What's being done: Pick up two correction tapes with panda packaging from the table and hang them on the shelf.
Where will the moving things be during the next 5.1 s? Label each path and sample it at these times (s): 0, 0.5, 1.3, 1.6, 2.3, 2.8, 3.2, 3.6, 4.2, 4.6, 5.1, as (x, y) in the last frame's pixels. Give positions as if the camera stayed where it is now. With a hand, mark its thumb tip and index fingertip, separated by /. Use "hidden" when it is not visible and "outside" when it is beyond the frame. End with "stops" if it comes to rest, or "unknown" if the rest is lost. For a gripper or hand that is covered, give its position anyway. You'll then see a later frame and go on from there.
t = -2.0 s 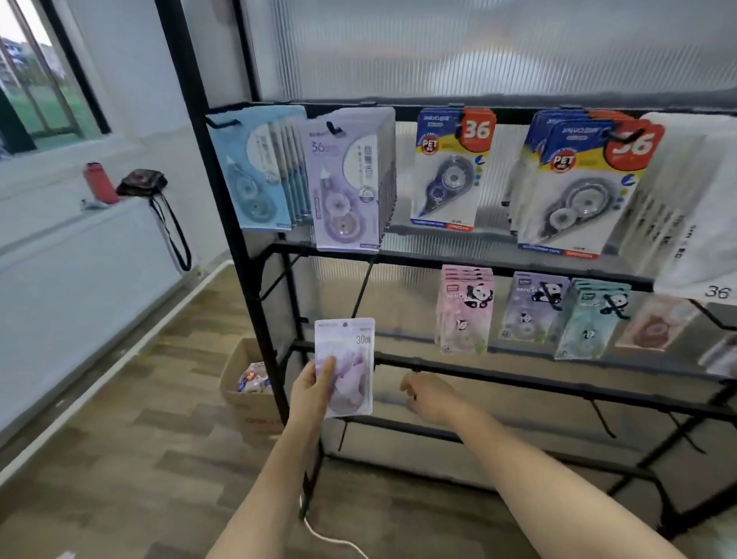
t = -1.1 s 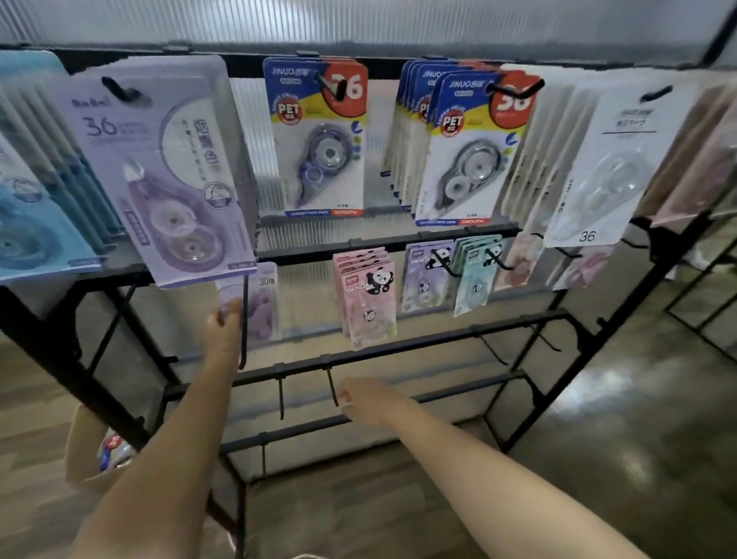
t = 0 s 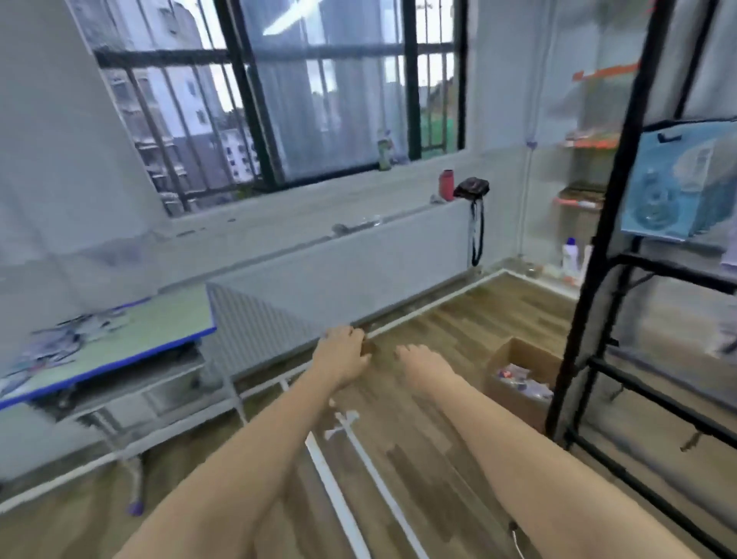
purple panda correction tape pack: hidden hidden (109, 319) (109, 319) (109, 319) (126, 319) (126, 327) (133, 292) (193, 240) (242, 271) (383, 328)
teal panda correction tape pack: hidden hidden (126, 324) (126, 324) (126, 324) (149, 320) (164, 309) (162, 284) (194, 240) (232, 293) (387, 395)
left hand: (368, 350)/(360, 334) (92, 382)/(85, 371) (85, 340)/(75, 341) (79, 334)/(69, 341) (106, 326)/(92, 325) (115, 323)/(102, 322) (123, 327)/(106, 331) (126, 296)/(120, 301) (179, 249)/(185, 248) (230, 287)/(229, 279) (368, 345)/(382, 329)
right hand: (405, 367)/(399, 351) (119, 366)/(117, 358) (125, 320)/(122, 318) (118, 321)/(118, 318) (106, 319)/(126, 314) (139, 320)/(156, 309) (155, 312)/(168, 305) (149, 289)/(156, 291) (183, 252)/(192, 247) (223, 310)/(234, 306) (372, 410)/(387, 414)

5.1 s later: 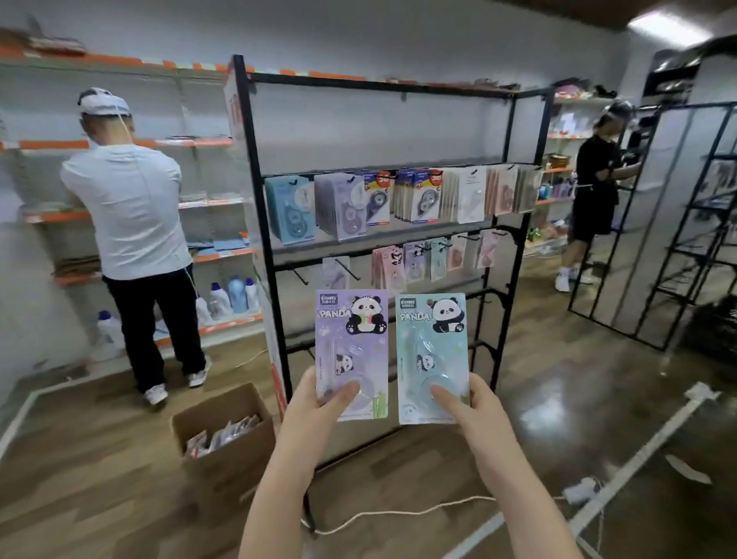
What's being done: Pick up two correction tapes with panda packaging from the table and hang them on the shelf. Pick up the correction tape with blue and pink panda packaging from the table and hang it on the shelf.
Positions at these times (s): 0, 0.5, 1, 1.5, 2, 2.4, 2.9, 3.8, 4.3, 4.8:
purple panda correction tape pack: (352, 354) (427, 288) (460, 271) (447, 265) (435, 263) (429, 272) (424, 265) (418, 260) (418, 260) hidden
teal panda correction tape pack: (432, 358) (477, 295) (489, 277) (462, 260) (443, 262) (440, 259) (440, 259) (440, 259) (440, 259) hidden
left hand: (358, 379)/(347, 360) (429, 304)/(426, 294) (468, 278)/(455, 276) (453, 274)/(446, 271) (439, 275)/(433, 264) (436, 278)/(423, 279) (429, 276)/(425, 278) (446, 327)/(435, 329) (382, 339)/(360, 336) outside
right hand: (430, 384)/(436, 373) (474, 308)/(478, 306) (490, 284)/(491, 284) (465, 263)/(465, 268) (443, 266)/(446, 276) (444, 279)/(444, 286) (444, 309)/(445, 310) (477, 320)/(471, 321) (393, 330)/(376, 329) outside

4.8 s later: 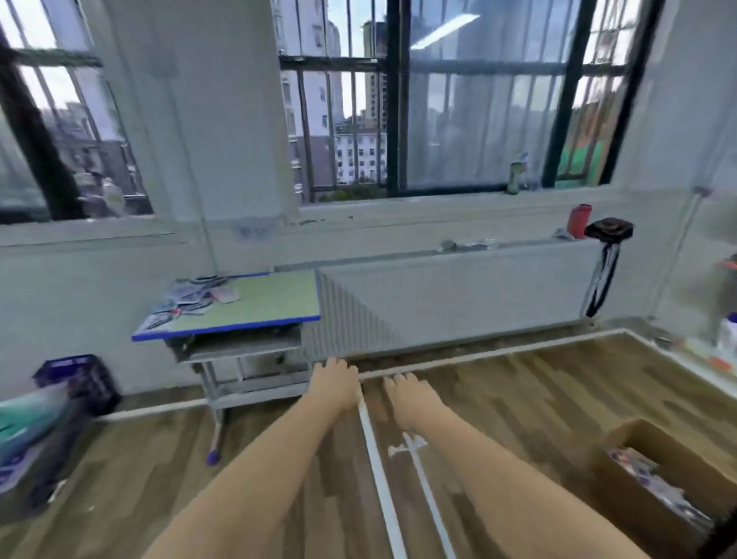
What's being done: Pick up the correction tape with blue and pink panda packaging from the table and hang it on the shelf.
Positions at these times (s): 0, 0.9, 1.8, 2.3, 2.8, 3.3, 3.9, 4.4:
pink panda correction tape pack: (225, 294) (225, 294) (223, 290) (242, 291) (252, 282) (274, 265) (331, 249) (413, 319)
blue, red and white 36 correction tape pack: hidden (210, 275) (210, 275) (216, 275) (220, 271) (253, 260) (324, 242) (405, 281)
left hand: (356, 390)/(347, 370) (197, 329)/(194, 327) (201, 276)/(199, 278) (217, 273)/(207, 273) (224, 270)/(211, 267) (251, 264)/(255, 259) (320, 251)/(334, 232) (399, 296)/(406, 288)
right hand: (398, 399)/(391, 376) (229, 317)/(231, 313) (223, 292)/(232, 286) (240, 290)/(256, 286) (248, 284)/(257, 281) (262, 269)/(270, 268) (319, 252)/(329, 253) (392, 326)/(402, 325)

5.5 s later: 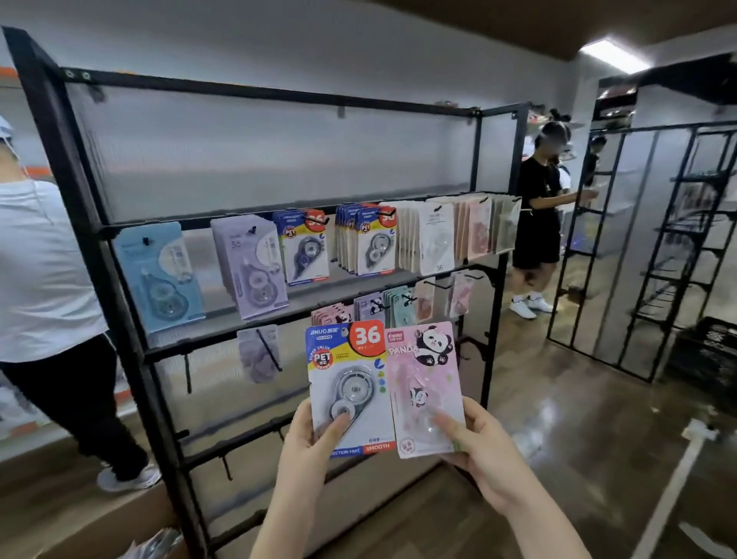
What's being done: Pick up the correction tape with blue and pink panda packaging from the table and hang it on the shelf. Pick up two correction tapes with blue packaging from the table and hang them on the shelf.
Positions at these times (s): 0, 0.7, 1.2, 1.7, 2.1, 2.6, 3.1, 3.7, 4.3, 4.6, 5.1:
pink panda correction tape pack: (425, 390) (455, 302) (428, 303) (431, 327) (416, 351) (362, 341) (341, 344) (342, 344) hidden hidden hidden
blue, red and white 36 correction tape pack: (350, 388) (407, 251) (387, 243) (380, 242) stops
left hand: (351, 415)/(341, 394) (404, 271)/(397, 260) (386, 264)/(380, 255) (376, 282)/(377, 283) (381, 363)/(380, 368) (347, 376)/(340, 384) (328, 393)/(323, 398) (326, 443)/(317, 440) unknown
right hand: (432, 419)/(426, 402) (458, 314)/(452, 316) (434, 320)/(429, 313) (436, 343)/(430, 339) (418, 358)/(412, 363) (365, 347)/(366, 347) (345, 353)/(346, 360) (364, 429)/(357, 432) outside unknown

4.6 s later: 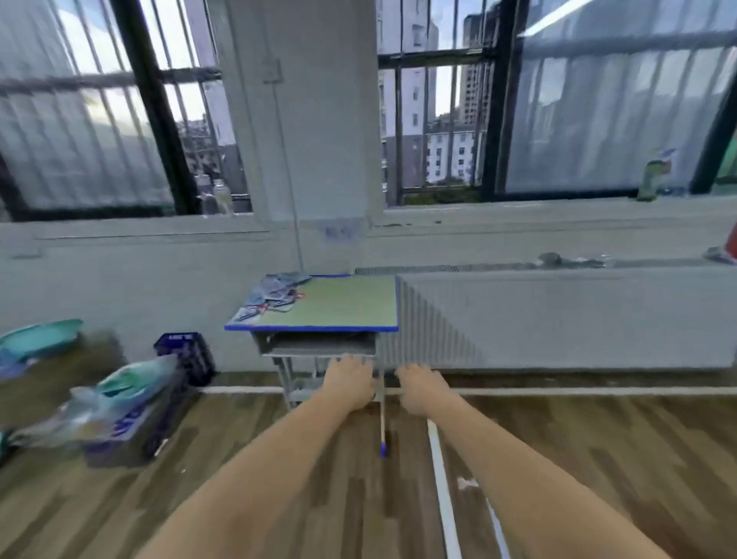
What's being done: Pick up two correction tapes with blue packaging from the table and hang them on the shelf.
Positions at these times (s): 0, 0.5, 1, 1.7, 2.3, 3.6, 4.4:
light blue correction tape pack: hidden (292, 274) (292, 274) (295, 265) (305, 273) (421, 248) outside
light blue correction tape pack: hidden (297, 279) (297, 279) (297, 279) (296, 279) (444, 266) outside
left hand: (371, 385)/(364, 365) (293, 344)/(286, 335) (279, 289)/(272, 286) (287, 270)/(283, 271) (299, 274)/(296, 272) (419, 252)/(425, 252) outside
right hand: (406, 390)/(400, 370) (312, 338)/(314, 332) (305, 296)/(308, 293) (300, 280)/(306, 286) (299, 283)/(298, 279) (448, 268)/(446, 267) outside

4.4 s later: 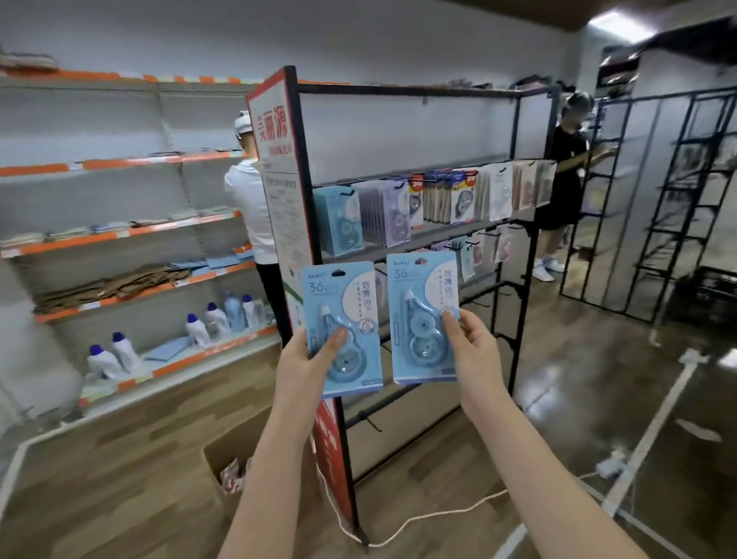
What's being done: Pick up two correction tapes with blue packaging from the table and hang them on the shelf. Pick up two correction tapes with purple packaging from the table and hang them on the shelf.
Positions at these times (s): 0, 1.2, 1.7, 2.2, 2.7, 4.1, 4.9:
light blue correction tape pack: (342, 328) (354, 217) (341, 213) hidden hidden hidden hidden
light blue correction tape pack: (424, 317) (392, 241) (362, 219) (346, 225) (349, 225) hidden hidden
left hand: (346, 328)/(343, 319) (346, 224)/(346, 222) (347, 266)/(346, 261) (350, 290)/(347, 293) (331, 327)/(323, 330) unknown
right hand: (443, 313)/(434, 314) (399, 233)/(397, 239) (373, 212)/(371, 217) (357, 221)/(358, 229) (356, 299)/(353, 299) unknown

